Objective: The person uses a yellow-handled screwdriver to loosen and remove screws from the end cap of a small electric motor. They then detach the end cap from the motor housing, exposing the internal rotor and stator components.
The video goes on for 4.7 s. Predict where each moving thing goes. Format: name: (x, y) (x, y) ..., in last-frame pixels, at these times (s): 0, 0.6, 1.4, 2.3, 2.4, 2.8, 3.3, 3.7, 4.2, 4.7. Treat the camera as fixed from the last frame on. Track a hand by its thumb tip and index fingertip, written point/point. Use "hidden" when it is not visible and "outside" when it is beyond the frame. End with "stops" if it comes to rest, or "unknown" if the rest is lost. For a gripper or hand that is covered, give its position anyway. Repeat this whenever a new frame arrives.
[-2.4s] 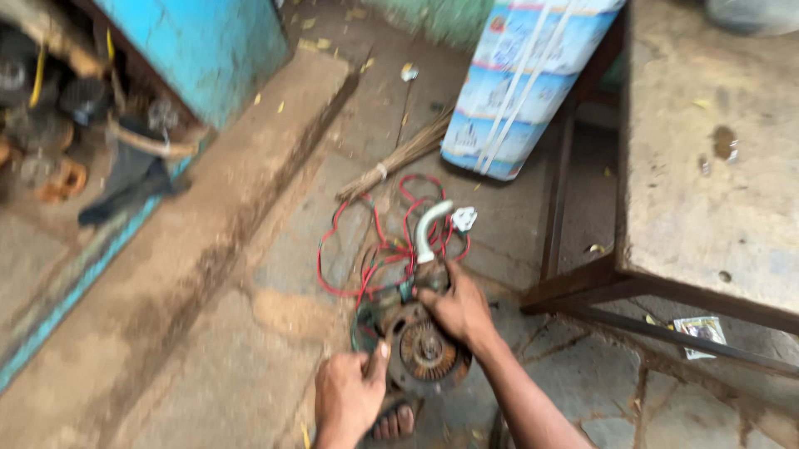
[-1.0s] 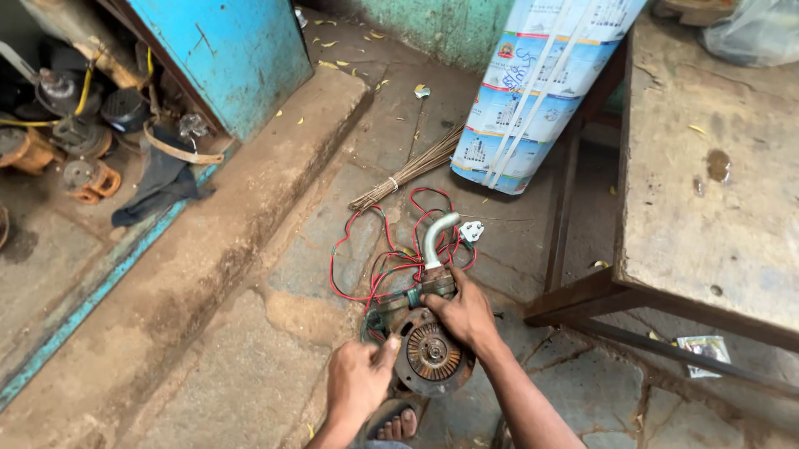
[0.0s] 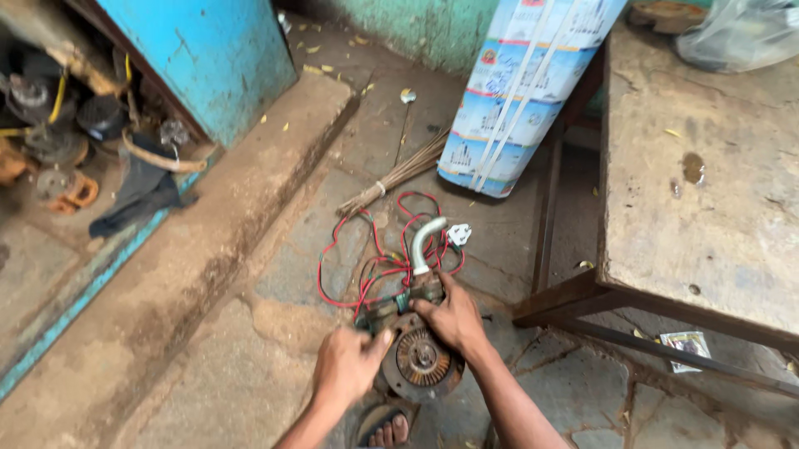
yellow-handled tool: hidden hidden hidden hidden (388, 338) (389, 340) (390, 343) (420, 371) (422, 368) (421, 363)
left hand: (391, 335)/(362, 360) (391, 349)/(363, 375) (397, 338)/(372, 363) (399, 332)/(377, 360) (400, 325)/(380, 354) (400, 329)/(383, 356) (399, 335)/(396, 368) (409, 344)/(416, 366) (415, 339)/(420, 367) (413, 331)/(419, 360)
right hand: (415, 307)/(439, 271) (416, 306)/(440, 270) (415, 309)/(439, 271) (414, 306)/(440, 269) (414, 307)/(438, 270) (415, 308)/(439, 273) (417, 304)/(443, 272) (414, 357)/(448, 300) (425, 418)/(442, 306) (423, 407)/(444, 319)

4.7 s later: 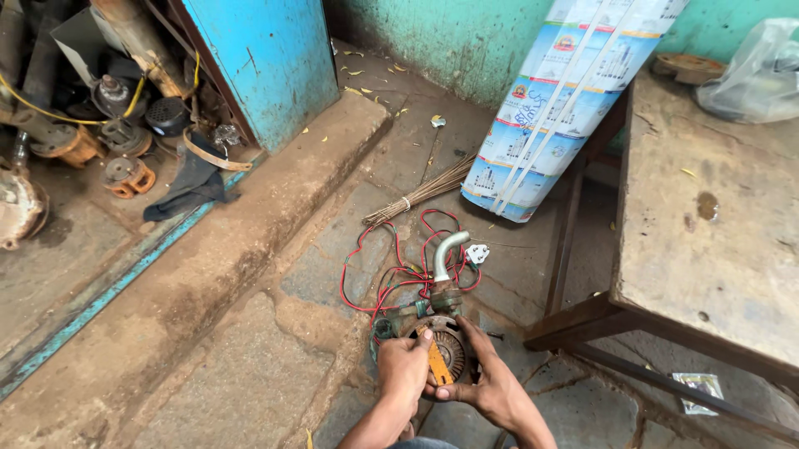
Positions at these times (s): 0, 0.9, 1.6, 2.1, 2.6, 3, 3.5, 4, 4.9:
yellow-handled tool: (436, 360) (433, 361) (436, 356) (435, 360) (437, 366) (435, 359) (436, 363) (434, 360) (390, 354)
left hand: (429, 329)/(434, 358) (427, 331)/(431, 362) (430, 327)/(434, 358) (432, 329)/(432, 360) (432, 331)/(433, 361) (426, 326)/(430, 358) (432, 329)/(432, 359) (424, 326)/(429, 363) (400, 348)/(392, 354)
right hand: (438, 399)/(461, 318) (440, 400)/(463, 317) (441, 392)/(467, 322) (440, 394)/(467, 322) (439, 396)/(470, 323) (438, 391)/(469, 321) (436, 398)/(468, 322) (438, 397)/(466, 322) (450, 319)/(474, 284)

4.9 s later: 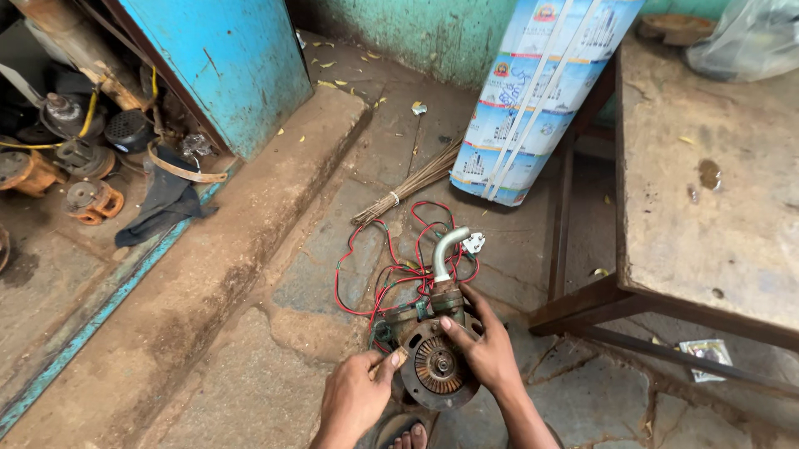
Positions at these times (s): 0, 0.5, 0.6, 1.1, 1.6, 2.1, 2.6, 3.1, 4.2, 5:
left hand: (394, 357)/(386, 363) (402, 335)/(389, 345) (402, 336)/(384, 359) (406, 340)/(388, 355) (399, 344)/(383, 364) (398, 342)/(380, 368) (394, 347)/(376, 371) (395, 354)/(380, 374) (396, 348)/(380, 371) (402, 338)/(387, 360)

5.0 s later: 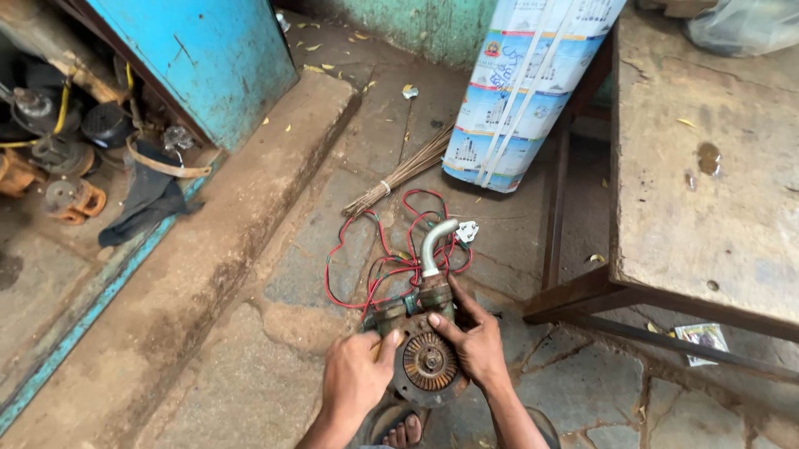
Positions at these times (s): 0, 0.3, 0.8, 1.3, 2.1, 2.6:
yellow-handled tool: (382, 347) (384, 345) (388, 344) (395, 341) (400, 352) (406, 353)
left hand: (399, 334)/(385, 356) (405, 330)/(388, 354) (406, 334)/(390, 353) (410, 330)/(399, 347) (414, 341)/(402, 347) (419, 342)/(402, 359)

